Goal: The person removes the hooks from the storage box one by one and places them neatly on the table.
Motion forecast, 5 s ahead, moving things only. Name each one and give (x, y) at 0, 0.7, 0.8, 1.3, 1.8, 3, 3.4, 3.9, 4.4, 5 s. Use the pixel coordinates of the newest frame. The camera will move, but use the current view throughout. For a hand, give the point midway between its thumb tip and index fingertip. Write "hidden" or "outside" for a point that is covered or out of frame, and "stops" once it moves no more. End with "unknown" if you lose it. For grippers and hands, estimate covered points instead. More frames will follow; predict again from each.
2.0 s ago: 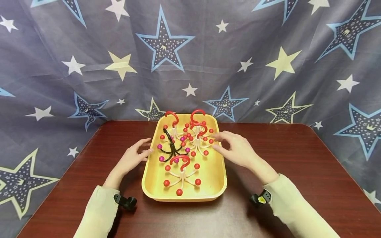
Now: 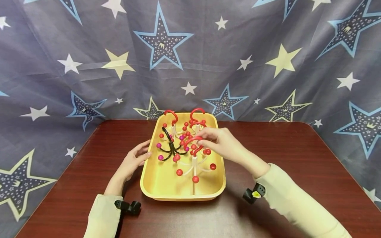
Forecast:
white multi-prong hook with red top and tips: (195, 161) (225, 138) (232, 135) (240, 132) stops
right hand: (193, 141) (225, 118) (231, 115) (241, 115) (242, 116) (227, 111) (206, 117) (194, 124) stops

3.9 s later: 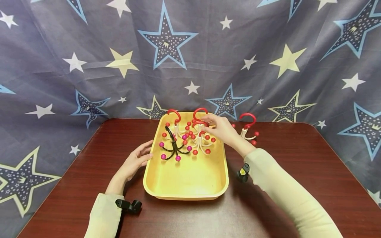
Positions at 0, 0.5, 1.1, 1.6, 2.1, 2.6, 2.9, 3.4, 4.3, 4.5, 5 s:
white multi-prong hook with red top and tips: (199, 140) (199, 140) (201, 140) (200, 139) (209, 136) (230, 134) (243, 136) (264, 137) (275, 132) (276, 130) (271, 133)
right hand: (197, 124) (198, 124) (199, 123) (200, 122) (210, 117) (232, 113) (246, 116) (268, 118) (280, 112) (281, 111) (277, 116)

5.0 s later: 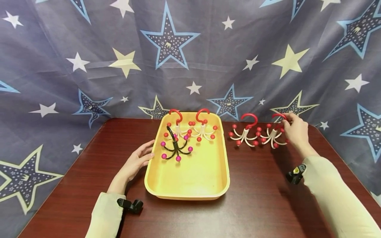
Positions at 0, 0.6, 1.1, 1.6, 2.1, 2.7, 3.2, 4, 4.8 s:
black multi-prong hook with magenta tips: (176, 145) (176, 145) (176, 145) (176, 145) (176, 145) (175, 145) (179, 143) (213, 133) (248, 140)
right hand: (279, 117) (269, 111) (231, 108) (194, 115) (167, 129) (168, 129) (175, 123) (213, 112) (250, 122)

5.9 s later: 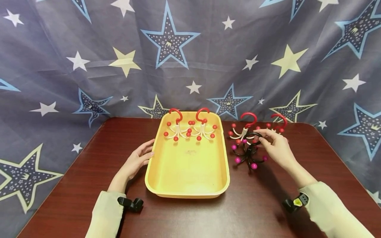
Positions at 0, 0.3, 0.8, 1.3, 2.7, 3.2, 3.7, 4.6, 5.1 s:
white multi-prong hook with red top and tips: (202, 128) (202, 128) (202, 128) (202, 128) (202, 128) (203, 124) (207, 118) (242, 108) (268, 114)
right hand: (253, 134) (253, 136) (230, 119) (203, 114) (195, 115) (200, 109) (208, 98) (251, 85) (280, 91)

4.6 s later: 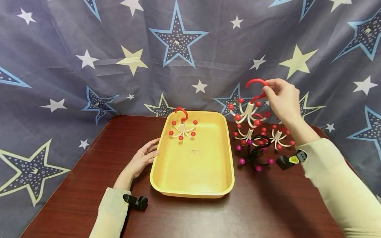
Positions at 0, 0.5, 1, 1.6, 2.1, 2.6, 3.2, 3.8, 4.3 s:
white multi-prong hook with red top and tips: (249, 108) (276, 115) (290, 131) (289, 145) (287, 151) stops
right hand: (260, 85) (288, 92) (302, 110) (298, 127) (298, 136) (286, 124) (240, 115) (198, 112) (183, 111)

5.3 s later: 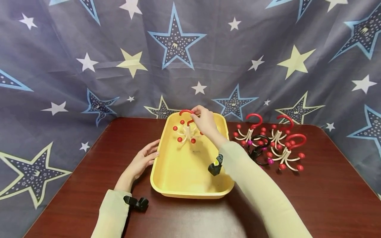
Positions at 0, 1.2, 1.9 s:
white multi-prong hook with red top and tips: (188, 131) (228, 145) (255, 166)
right hand: (188, 113) (233, 125) (265, 146)

